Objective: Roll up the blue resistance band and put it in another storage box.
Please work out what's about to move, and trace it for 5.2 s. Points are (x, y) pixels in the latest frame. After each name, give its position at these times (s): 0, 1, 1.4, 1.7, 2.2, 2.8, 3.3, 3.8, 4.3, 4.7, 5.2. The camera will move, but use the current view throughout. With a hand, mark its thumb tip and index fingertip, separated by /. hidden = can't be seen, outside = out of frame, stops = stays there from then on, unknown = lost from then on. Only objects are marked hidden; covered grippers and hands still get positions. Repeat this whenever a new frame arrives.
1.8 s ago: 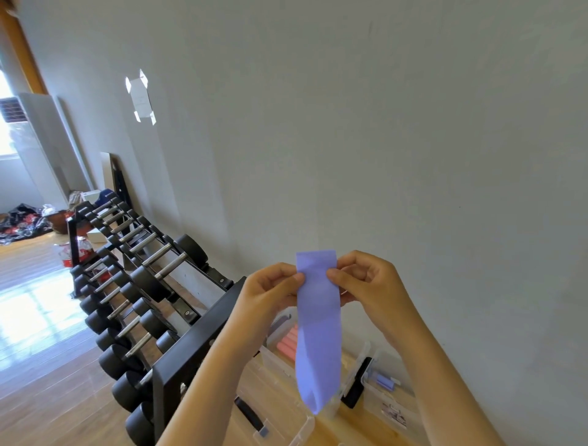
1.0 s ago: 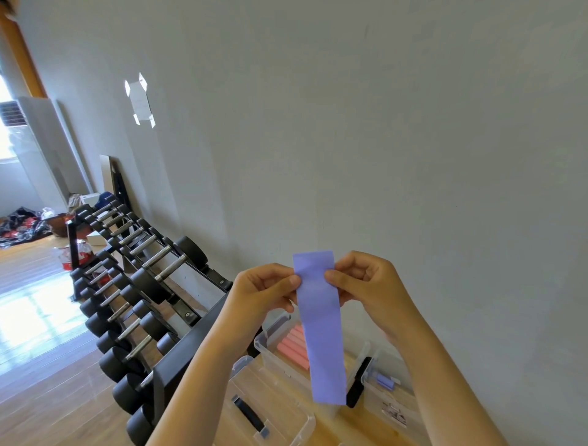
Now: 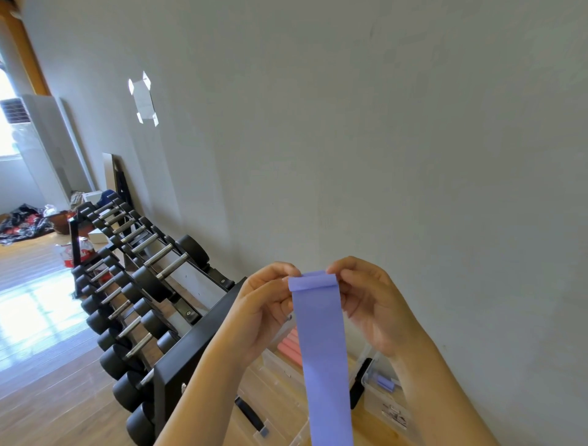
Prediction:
blue resistance band: (322, 359) (310, 352) (313, 367) (312, 334) (316, 377) (314, 358) (315, 322) (331, 374) (329, 364) (321, 320) (311, 331)
left hand: (294, 281)/(301, 282) (301, 283)/(300, 282) (300, 294)/(296, 297) (294, 290)/(301, 287) (298, 294)/(303, 300) (306, 296)/(304, 296) (301, 302)/(305, 299) (304, 301)/(310, 302) (307, 313)/(310, 300) (307, 308)/(309, 297) (296, 302)/(305, 295)
right hand: (338, 271)/(331, 274) (314, 285)/(313, 283) (314, 290)/(317, 291) (320, 290)/(313, 285) (317, 299)/(317, 296) (319, 296)/(312, 295) (317, 306)/(311, 297) (314, 305)/(317, 299) (319, 303)/(322, 303) (326, 295)/(328, 293) (321, 290)/(322, 289)

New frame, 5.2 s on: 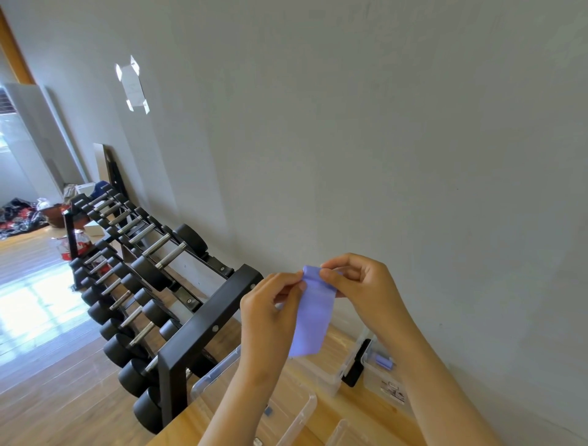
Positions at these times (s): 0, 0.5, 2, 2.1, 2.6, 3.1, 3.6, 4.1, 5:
blue resistance band: (312, 311) (314, 328) (309, 328) (313, 331) (320, 324) (327, 321) (329, 331) (332, 338) (333, 332)
left hand: (296, 283)/(305, 276) (302, 289)/(303, 283) (303, 291)/(309, 287) (301, 298)/(308, 289) (312, 289)/(314, 294) (316, 287)/(322, 293) (318, 300)/(327, 300) (322, 302)/(325, 319) (319, 310)/(319, 315)
right hand: (321, 271)/(322, 270) (318, 272)/(320, 272) (323, 297)/(321, 289) (319, 292)/(318, 282) (324, 295)/(333, 287) (328, 293)/(332, 293) (331, 305)/(329, 293) (325, 318)/(333, 304) (337, 312)/(332, 305)

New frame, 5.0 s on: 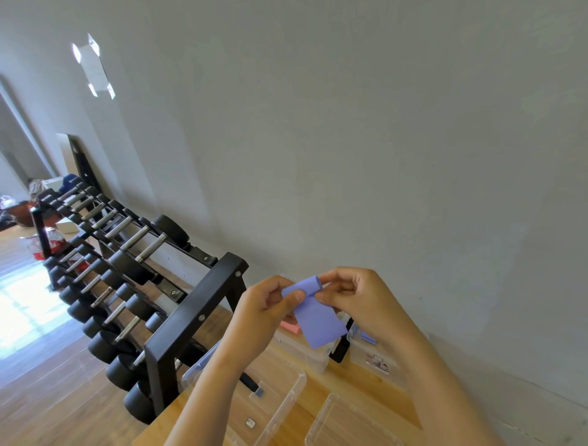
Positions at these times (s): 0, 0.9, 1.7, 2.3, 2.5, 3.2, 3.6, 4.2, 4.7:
blue resistance band: (314, 311) (312, 304) (313, 313) (306, 320) (306, 322) (310, 318) (314, 316) (325, 313) (339, 299)
left hand: (300, 290)/(300, 296) (303, 300)/(309, 289) (305, 310)/(308, 296) (299, 300)/(303, 304) (297, 297)/(306, 307) (302, 302)/(304, 290) (298, 312)/(306, 299) (316, 312)/(316, 302) (337, 303)/(329, 294)
right hand: (317, 291)/(312, 284) (315, 302)/(312, 281) (315, 292)/(316, 293) (306, 304)/(308, 287) (310, 310)/(304, 292) (316, 302)/(314, 293) (316, 302)/(317, 293) (325, 315)/(326, 305) (347, 299)/(357, 295)

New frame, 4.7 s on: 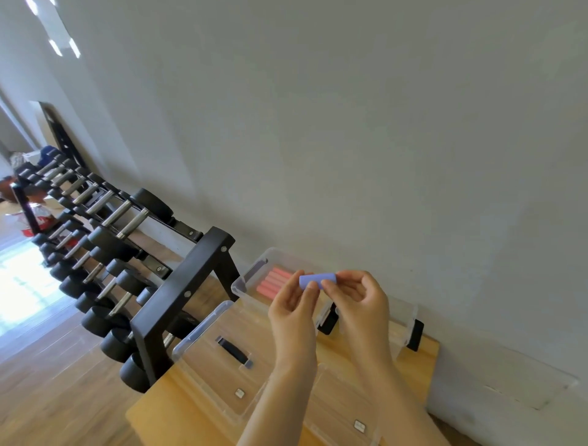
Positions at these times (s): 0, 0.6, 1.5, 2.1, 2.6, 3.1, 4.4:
blue resistance band: (317, 280) (345, 307) (359, 318) (358, 318) (358, 319) (358, 319) (356, 311)
left hand: (315, 283)/(308, 273) (346, 300)/(339, 289) (336, 300)/(325, 297) stops
right hand: (326, 279)/(336, 274) (355, 300)/(356, 301) (362, 316)/(363, 314) (359, 314)/(363, 316) (360, 317)/(361, 319) (363, 315)/(365, 315) (356, 308)/(356, 302)

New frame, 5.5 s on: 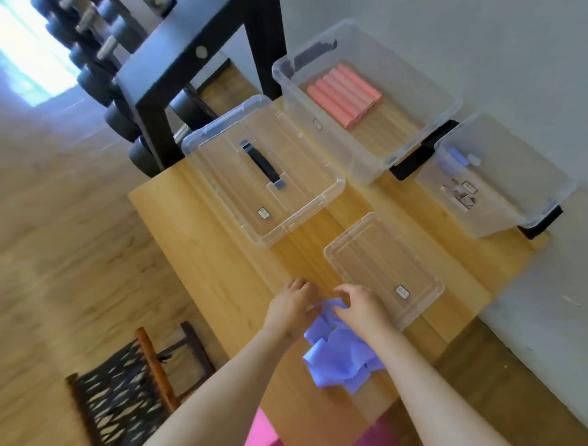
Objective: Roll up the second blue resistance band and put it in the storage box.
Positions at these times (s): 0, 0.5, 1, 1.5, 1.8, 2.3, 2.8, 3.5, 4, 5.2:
blue resistance band: (325, 320) (322, 332) (295, 285) (312, 144) (422, 64) hidden hidden hidden hidden hidden
left hand: (318, 304)/(318, 289) (306, 327)/(307, 319) (281, 267)/(281, 270) (261, 104)/(265, 95) unknown
right hand: (338, 306)/(334, 287) (332, 318)/(329, 312) (309, 258)/(313, 261) (332, 92)/(326, 101) outside unknown

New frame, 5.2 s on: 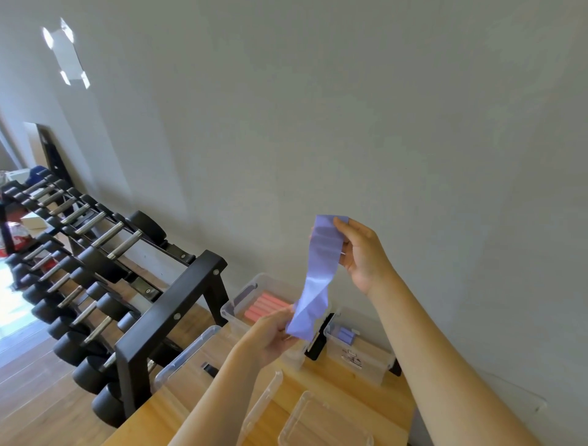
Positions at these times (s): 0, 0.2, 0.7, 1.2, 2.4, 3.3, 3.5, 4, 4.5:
blue resistance band: (319, 276) (323, 280) (302, 264) (302, 267) (312, 287) (353, 292) (339, 298) (328, 287) (311, 277)
left hand: (299, 314)/(309, 309) (272, 296)/(281, 292) (237, 282)/(238, 271) (235, 278)/(238, 273) (261, 293)/(255, 277) (316, 274)/(309, 251) (331, 264)/(326, 250) (286, 243)/(301, 255) (310, 267)/(321, 275)
right hand: (332, 221)/(324, 225) (360, 222)/(356, 236) (371, 234)/(364, 240) (372, 234)/(357, 238) (357, 240)/(360, 248) (321, 244)/(325, 236) (321, 243)/(327, 233) (327, 242)/(314, 225) (322, 231)/(317, 212)

